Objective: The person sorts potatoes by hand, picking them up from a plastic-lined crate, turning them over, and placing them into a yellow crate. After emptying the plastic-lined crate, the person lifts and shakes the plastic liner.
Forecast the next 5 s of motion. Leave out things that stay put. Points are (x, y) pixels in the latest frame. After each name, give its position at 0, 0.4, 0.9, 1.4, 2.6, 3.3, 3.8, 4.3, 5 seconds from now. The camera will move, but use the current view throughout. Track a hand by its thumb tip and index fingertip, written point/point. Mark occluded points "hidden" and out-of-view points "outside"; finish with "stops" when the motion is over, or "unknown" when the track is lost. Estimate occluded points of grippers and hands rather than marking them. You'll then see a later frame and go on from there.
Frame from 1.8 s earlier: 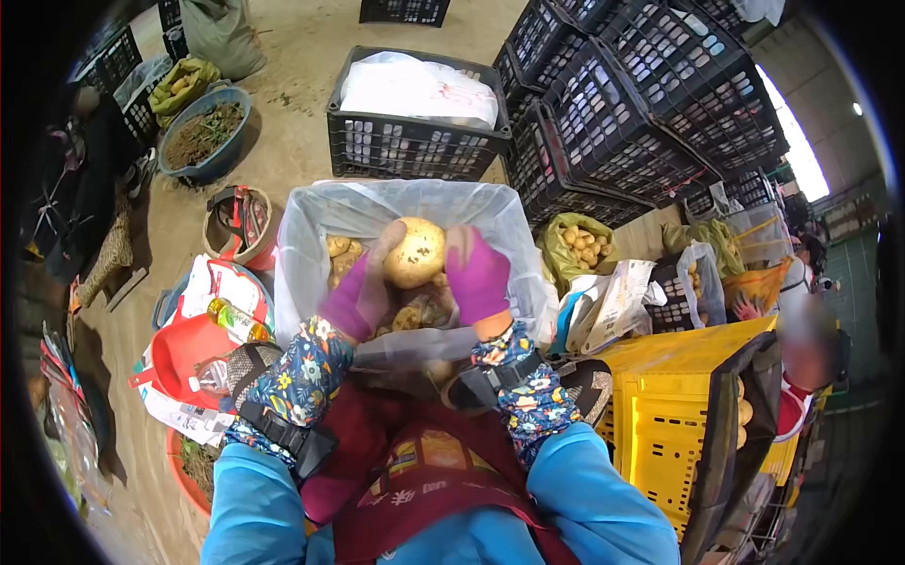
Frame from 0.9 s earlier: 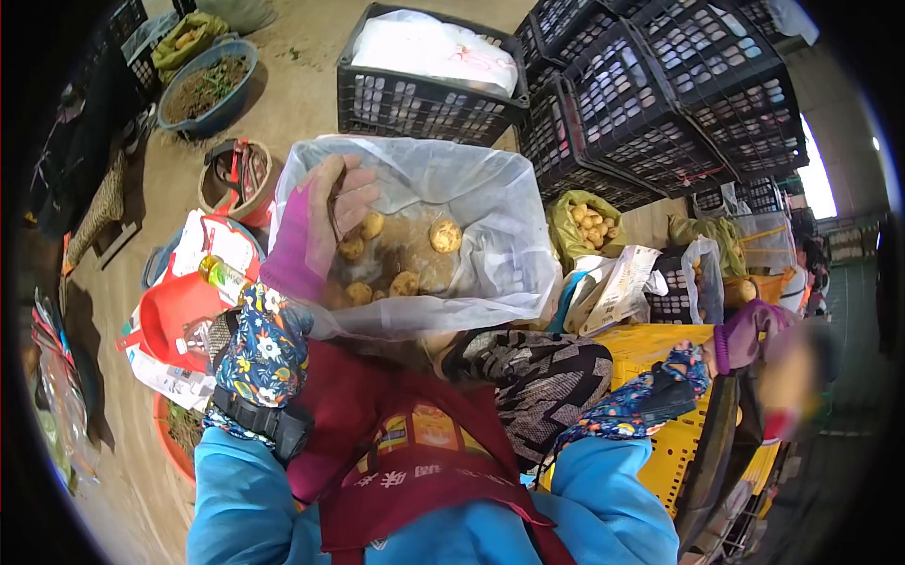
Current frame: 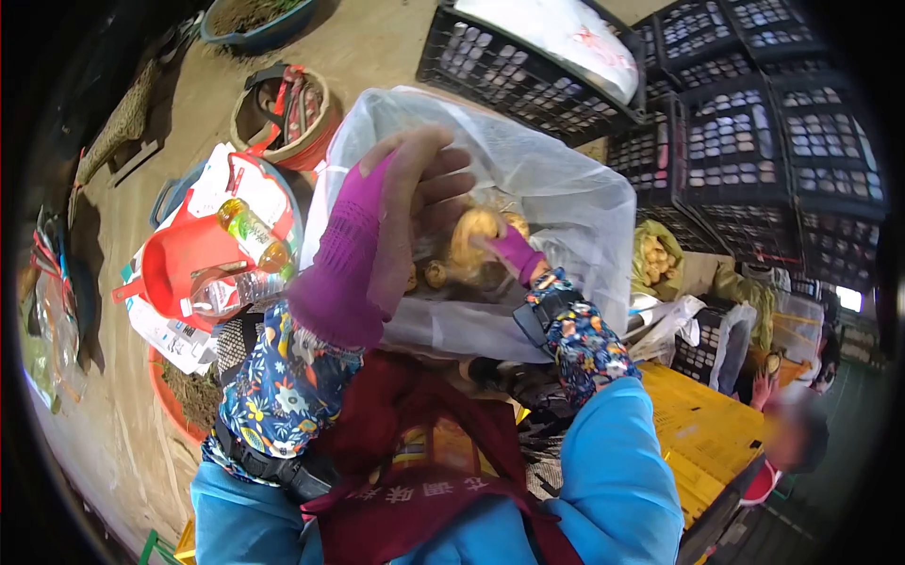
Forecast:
oblong yellow potato: (474, 237) (549, 246) (537, 279) (773, 496) hidden hidden hidden hidden hidden
oval brownish potato: hidden hidden hidden hidden (464, 215) (441, 238) (396, 192) (440, 259) (493, 339)
smooth yellow potato: hidden hidden hidden hidden hidden (407, 282) (447, 267) (524, 240) (557, 282)
left hand: (412, 131)/(444, 142) (540, 255)/(541, 211) (544, 291)/(552, 250) (445, 223)/(460, 184) (449, 204)/(458, 180) (449, 195)/(457, 190) (392, 119)/(422, 150) (525, 281)/(513, 212) (538, 311)/(539, 303)
right hand: (472, 244)/(470, 219) (532, 292)/(574, 208) (569, 271)/(569, 245) (785, 452)/(790, 457) (471, 224)/(456, 208) (410, 275)/(412, 261) (390, 240)/(389, 242) (548, 236)/(555, 201) (550, 290)/(554, 248)

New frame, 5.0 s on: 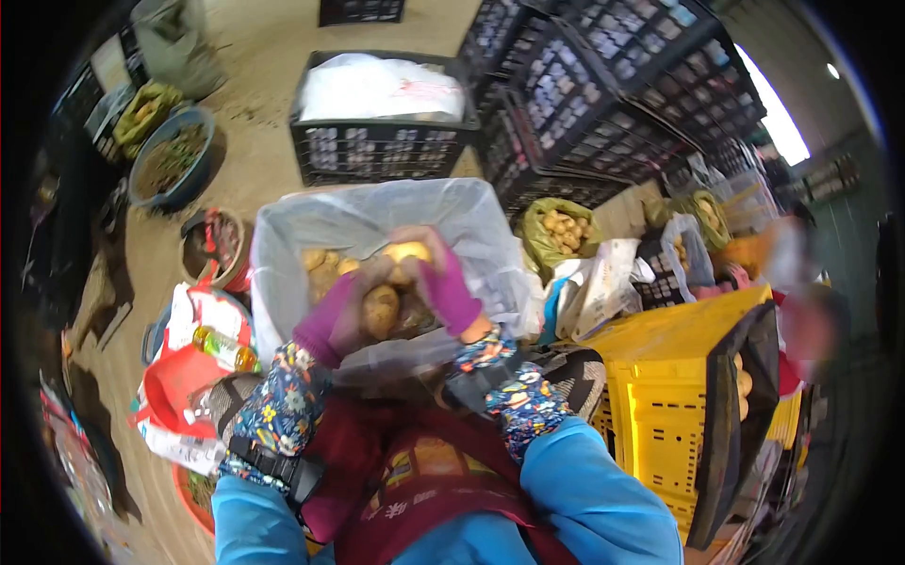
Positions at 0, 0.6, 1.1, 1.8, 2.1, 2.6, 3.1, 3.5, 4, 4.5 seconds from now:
oval brownish potato: (380, 311) (378, 302) (292, 277) (308, 262) (403, 306) (408, 325) (401, 315) (404, 299) (402, 301) (381, 298)
smooth yellow potato: (407, 257) (784, 367) hidden hidden hidden hidden hidden hidden hidden hidden
pale yellow potato: hidden hidden hidden (361, 269) (405, 248) (425, 254) (470, 246) (744, 295) hidden hidden
left hand: (390, 275)/(407, 278) (385, 289)/(388, 274) (280, 247)/(282, 221) (290, 218)/(304, 212) (404, 264)/(404, 238) (425, 281)/(412, 236) (408, 266)/(427, 283) (420, 293)/(424, 256) (408, 265)/(425, 250) (379, 256)/(388, 255)
right hand: (400, 262)/(398, 239) (779, 322)/(792, 304) (361, 313)/(357, 305) (360, 279)/(360, 276) (430, 224)/(431, 228) (434, 244)/(438, 220) (509, 231)/(481, 219) (698, 243)/(676, 217) (517, 248)/(521, 232) (543, 256)/(541, 250)

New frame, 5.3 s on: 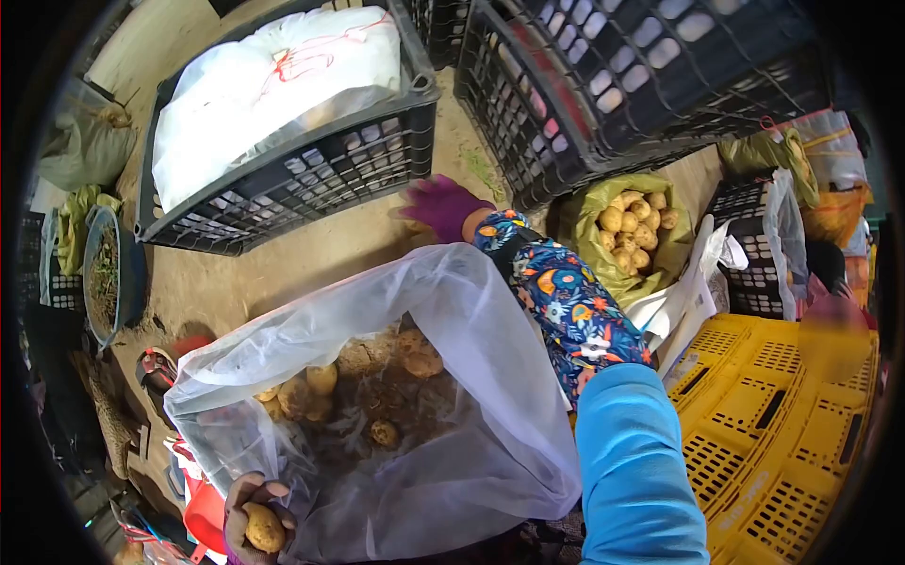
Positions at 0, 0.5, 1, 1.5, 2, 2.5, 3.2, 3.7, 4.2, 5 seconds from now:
oval brownish potato: (263, 527) (257, 564) outside outside outside outside outside outside outside outside
long dirt-patched potato: (420, 353) (420, 353) (420, 353) (420, 353) (384, 408) (321, 502) outside outside outside outside
left hand: (231, 508)/(257, 473) (223, 544)/(251, 507) outside/(234, 549) outside/(203, 562) (179, 555)/(217, 549) outside/(320, 541) outside outside outside outside
right hand: (421, 222)/(401, 209) (549, 178)/(498, 181) unknown

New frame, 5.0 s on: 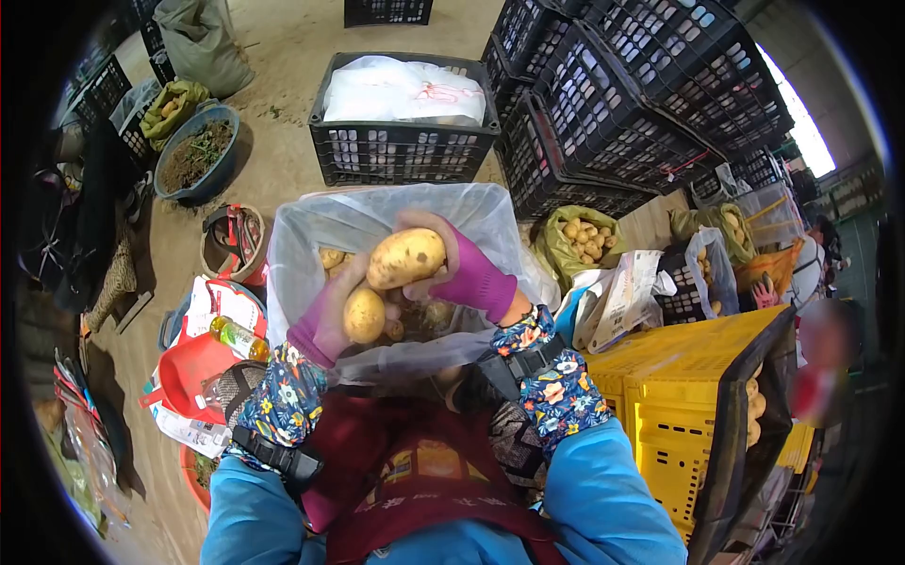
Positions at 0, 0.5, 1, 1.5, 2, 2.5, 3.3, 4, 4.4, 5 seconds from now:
oval brownish potato: (363, 314) (337, 268) (268, 250) (277, 248) hidden hidden hidden hidden hidden (388, 290)
long dirt-patched potato: (406, 258) (787, 346) hidden hidden hidden hidden hidden hidden hidden hidden
muddy yellow potato: hidden hidden hidden (358, 270) (430, 261) (417, 259) (402, 258) (390, 253) (406, 261) (419, 260)
left hand: (367, 268)/(398, 262) (335, 258)/(343, 238) (253, 236)/(260, 222) (260, 212)/(281, 212) (431, 294)/(410, 242) (424, 291)/(407, 239) (410, 290)/(388, 224) (400, 283)/(378, 229) (409, 292)/(385, 235) (412, 291)/(397, 251)
right hand: (408, 276)/(409, 216) (795, 293)/(801, 286) (362, 278)/(365, 268) (351, 279)/(347, 266) (420, 273)/(430, 241) (417, 261)/(424, 238) (417, 243)/(414, 235) (414, 241)/(408, 225) (398, 267)/(397, 233) (423, 250)/(418, 229)

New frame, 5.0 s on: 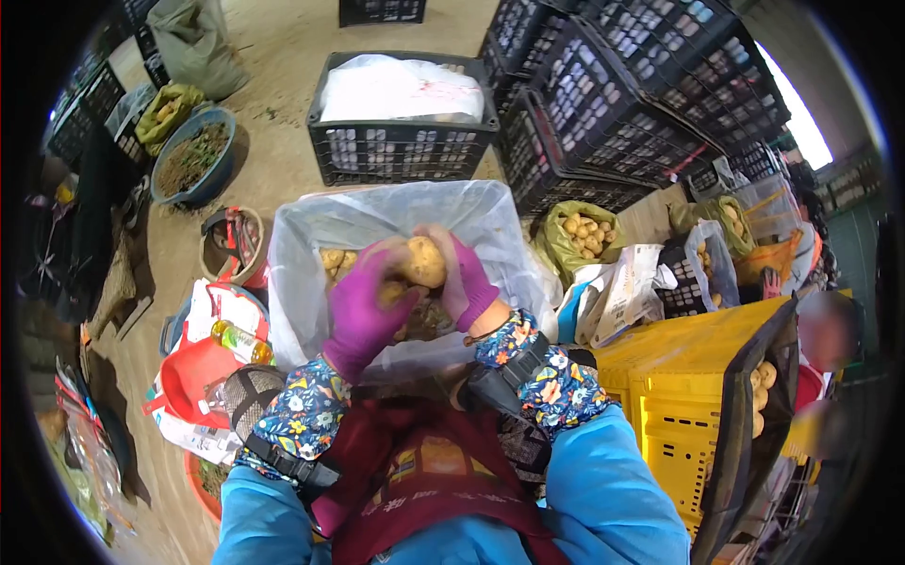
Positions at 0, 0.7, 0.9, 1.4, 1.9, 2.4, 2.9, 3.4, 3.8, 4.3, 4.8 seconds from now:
oval brownish potato: (392, 292) (276, 271) (270, 271) (278, 259) (326, 276) (278, 269) (260, 253) (341, 283) (392, 317) (384, 315) (373, 299)
pair of small potatoes: hidden (356, 283) (356, 283) (364, 264) (553, 237) hidden hidden hidden hidden hidden hidden
large round dirt-patched potato: hidden hidden hidden hidden hidden hidden hidden (393, 250) (417, 267) (405, 257) (404, 250)
left hand: (416, 293)/(400, 252) (280, 253)/(264, 229) (258, 242)/(256, 229) (258, 215)/(277, 215) (321, 239)/(330, 228) (270, 245)/(269, 219) (235, 210)/(257, 212) (344, 235)/(348, 222) (394, 276)/(419, 281) (397, 288)/(405, 262) (373, 248)/(403, 267)
right hand: (427, 251)/(421, 230) (500, 217)/(483, 206) (363, 309)/(366, 279) (355, 273)/(354, 259) (617, 244)/(574, 215) (493, 209)/(474, 201) (325, 262)/(321, 244) (401, 226)/(380, 245) (441, 251)/(445, 234) (417, 238)/(421, 213) (429, 238)/(413, 213)

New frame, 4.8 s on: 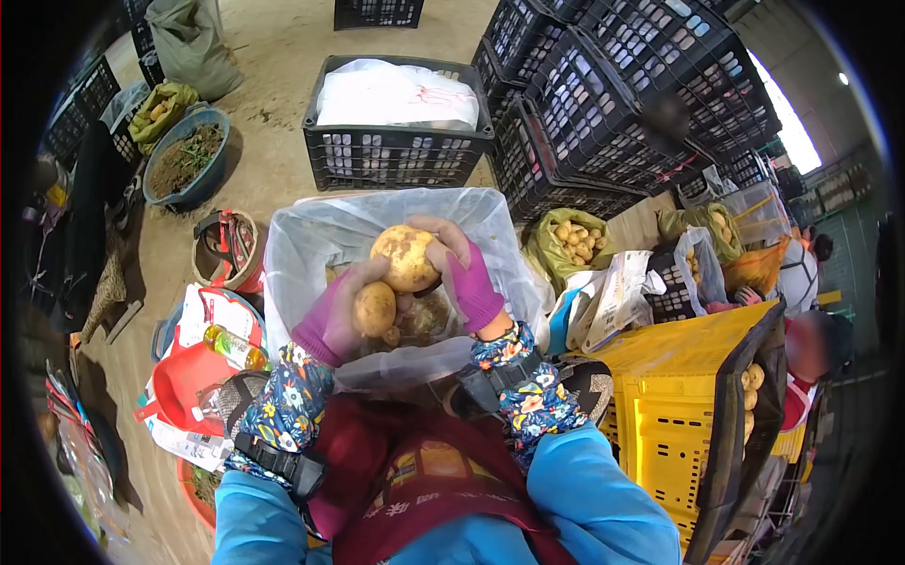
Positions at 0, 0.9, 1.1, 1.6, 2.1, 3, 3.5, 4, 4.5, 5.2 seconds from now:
oval brownish potato: (375, 308) (384, 325) (360, 302) (268, 270) (252, 264) (268, 261) (279, 258) (290, 265) (393, 328) (318, 295)
large round dirt-patched potato: (406, 258) (502, 268) (770, 334) hidden hidden hidden hidden hidden hidden hidden
small mottled potato: hidden hidden hidden hidden hidden (395, 305) (399, 291) (406, 270) (418, 234) (737, 422)
small yellow potato: hidden hidden hidden hidden hidden (411, 317) (406, 316) (401, 315) (397, 274) (313, 237)
left hand: (375, 257)/(404, 276) (395, 289)/(390, 240) (364, 277)/(373, 245) (255, 256)/(261, 240) (241, 244)/(247, 237) (243, 234)/(259, 232) (252, 231)/(272, 231) (267, 231)/(287, 233) (407, 289)/(398, 256) (295, 249)/(331, 236)
right hand: (433, 247)/(415, 222) (509, 282)/(531, 238) (773, 333)/(781, 300) (405, 276)/(399, 275) (331, 296)/(333, 277) (413, 289)/(406, 275) (390, 303)/(392, 291) (398, 319)/(398, 307) (433, 240)/(403, 217) (706, 310)/(696, 243)

